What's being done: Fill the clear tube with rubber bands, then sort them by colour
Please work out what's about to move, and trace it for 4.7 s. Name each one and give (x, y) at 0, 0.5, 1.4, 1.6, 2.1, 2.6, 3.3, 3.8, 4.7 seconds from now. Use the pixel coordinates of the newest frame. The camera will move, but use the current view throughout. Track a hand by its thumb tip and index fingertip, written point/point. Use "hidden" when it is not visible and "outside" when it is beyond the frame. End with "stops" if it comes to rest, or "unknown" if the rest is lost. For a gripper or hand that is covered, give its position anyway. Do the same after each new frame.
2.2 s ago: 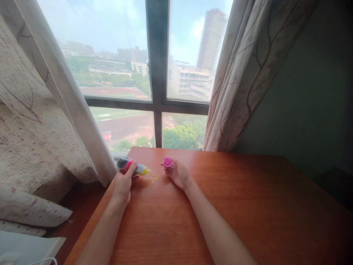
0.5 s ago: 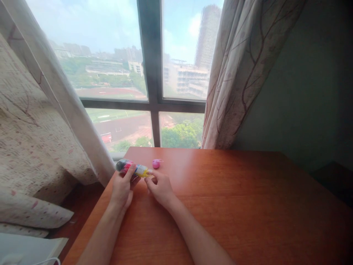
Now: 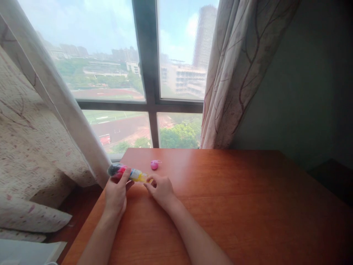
bunch of coloured rubber bands: (129, 174) (129, 175) (127, 175) (129, 175) (133, 175) (132, 174) (131, 177) (136, 178) (139, 178)
left hand: (131, 168)/(127, 170) (128, 169)/(125, 172) (126, 168)/(122, 170) (128, 168)/(126, 170) (135, 169)/(133, 170) (134, 168)/(130, 169) (125, 167)/(122, 169) (137, 170)/(135, 171) (138, 169)/(134, 171)
right hand: (145, 185)/(145, 183) (148, 182)/(145, 180) (152, 185)/(143, 180) (146, 191)/(140, 177) (137, 195)/(134, 182) (141, 180)/(141, 181) (144, 190)/(140, 178) (141, 195)/(135, 183) (144, 181)/(144, 179)

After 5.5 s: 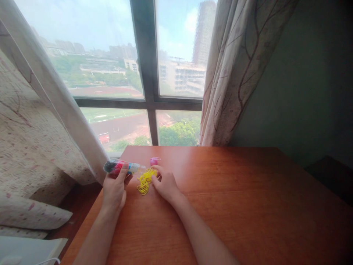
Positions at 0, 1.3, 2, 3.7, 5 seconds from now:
clear plastic tube: (123, 168) (134, 169) (126, 169) (136, 169) (136, 169)
bunch of coloured rubber bands: (145, 180) (140, 185) stops
left hand: (130, 164)/(123, 166) (140, 165)/(136, 168) (132, 165)/(126, 167) (141, 166)/(138, 169) (138, 164)/(136, 168)
right hand: (153, 177)/(150, 167) (136, 195)/(134, 178) (137, 183)/(137, 175) (137, 192)/(135, 179) (142, 195)/(136, 177)

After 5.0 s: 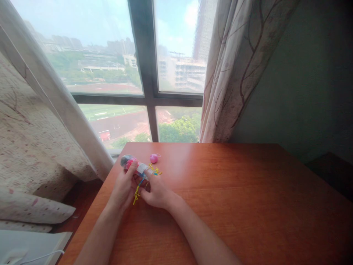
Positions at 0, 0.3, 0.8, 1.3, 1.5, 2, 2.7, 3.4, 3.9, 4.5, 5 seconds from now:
clear plastic tube: (135, 166) (135, 166) (130, 166) (127, 164) (129, 164) (125, 163) (120, 163) (123, 166) (118, 163) stops
left hand: (137, 160)/(135, 165) (141, 163)/(137, 166) (134, 161)/(131, 165) (134, 160)/(129, 164) (136, 162)/(130, 164) (137, 162)/(128, 160) (128, 161)/(122, 161) (133, 162)/(127, 163) (128, 165)/(122, 162) stops
right hand: (141, 191)/(136, 174) (137, 193)/(135, 176) (135, 187)/(133, 174) (143, 179)/(140, 167) (145, 177)/(142, 165) (149, 177)/(146, 165) (148, 177)/(144, 170) (144, 175)/(144, 173) (156, 168)/(152, 172) (149, 184)/(145, 180) (152, 182)/(147, 175)

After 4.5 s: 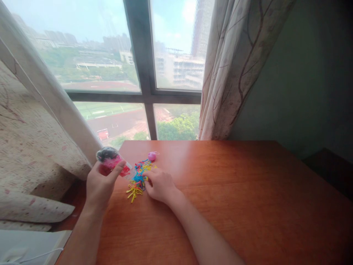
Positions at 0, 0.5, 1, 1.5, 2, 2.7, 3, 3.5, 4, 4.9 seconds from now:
clear plastic tube: (114, 161) (114, 161) (114, 162) (132, 162) (125, 161) (124, 161) (121, 161) (120, 161) (124, 160) (118, 160)
left hand: (125, 162)/(118, 161) (126, 162)/(119, 161) (122, 159)/(118, 162) (138, 163)/(137, 164) (133, 160)/(128, 160) (133, 161)/(126, 160) (134, 161)/(126, 159) (133, 161)/(124, 159) (129, 159)/(127, 161) (125, 158)/(122, 160)
right hand: (147, 182)/(143, 178) (149, 180)/(145, 173) (142, 185)/(135, 173) (138, 191)/(135, 168) (136, 181)/(136, 166) (144, 176)/(143, 168) (151, 173)/(148, 165) (152, 171)/(149, 165) (146, 179)/(141, 164) (135, 192)/(131, 170)

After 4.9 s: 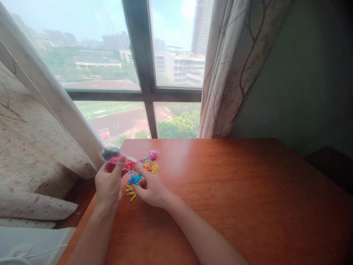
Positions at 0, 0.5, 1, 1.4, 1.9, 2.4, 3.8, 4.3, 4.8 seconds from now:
clear plastic tube: (119, 159) (110, 159) (132, 160) (133, 160) (125, 160) (120, 159) (112, 158) (135, 159) (117, 158)
left hand: (125, 157)/(122, 159) (117, 155)/(112, 158) (136, 159)/(135, 161) (141, 161)/(140, 164) (130, 158)/(127, 161) (127, 157)/(122, 160) (124, 156)/(116, 159) (140, 161)/(138, 162) (127, 157)/(122, 159)
right hand: (136, 190)/(131, 168) (142, 181)/(136, 170) (137, 186)/(134, 168) (134, 188)/(133, 167) (139, 187)/(134, 167) (137, 185)/(135, 165) (146, 176)/(140, 168) (136, 189)/(134, 165) (143, 179)/(140, 166)

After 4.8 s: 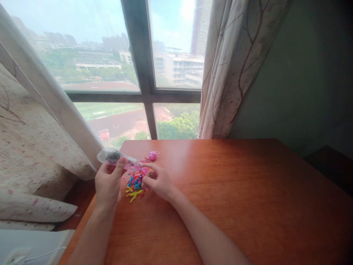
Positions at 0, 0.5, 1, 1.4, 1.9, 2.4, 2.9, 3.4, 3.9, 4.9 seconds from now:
clear plastic tube: (117, 159) (114, 159) (113, 159) (135, 161) (126, 160) (117, 159) (120, 159) (119, 160) (135, 162) (117, 159)
left hand: (127, 158)/(122, 161) (128, 161)/(118, 157) (125, 158)/(118, 157) (138, 161)/(137, 165) (132, 159)/(130, 161) (130, 160)/(121, 158) (133, 161)/(126, 158) (131, 159)/(126, 159) (139, 162)/(139, 163) (128, 158)/(123, 158)
right hand: (143, 180)/(140, 167) (153, 169)/(150, 164) (150, 173)/(145, 167) (138, 191)/(137, 163) (139, 187)/(136, 166) (152, 171)/(149, 165) (146, 175)/(146, 180) (147, 174)/(143, 167) (141, 188)/(137, 164) (143, 184)/(142, 166)

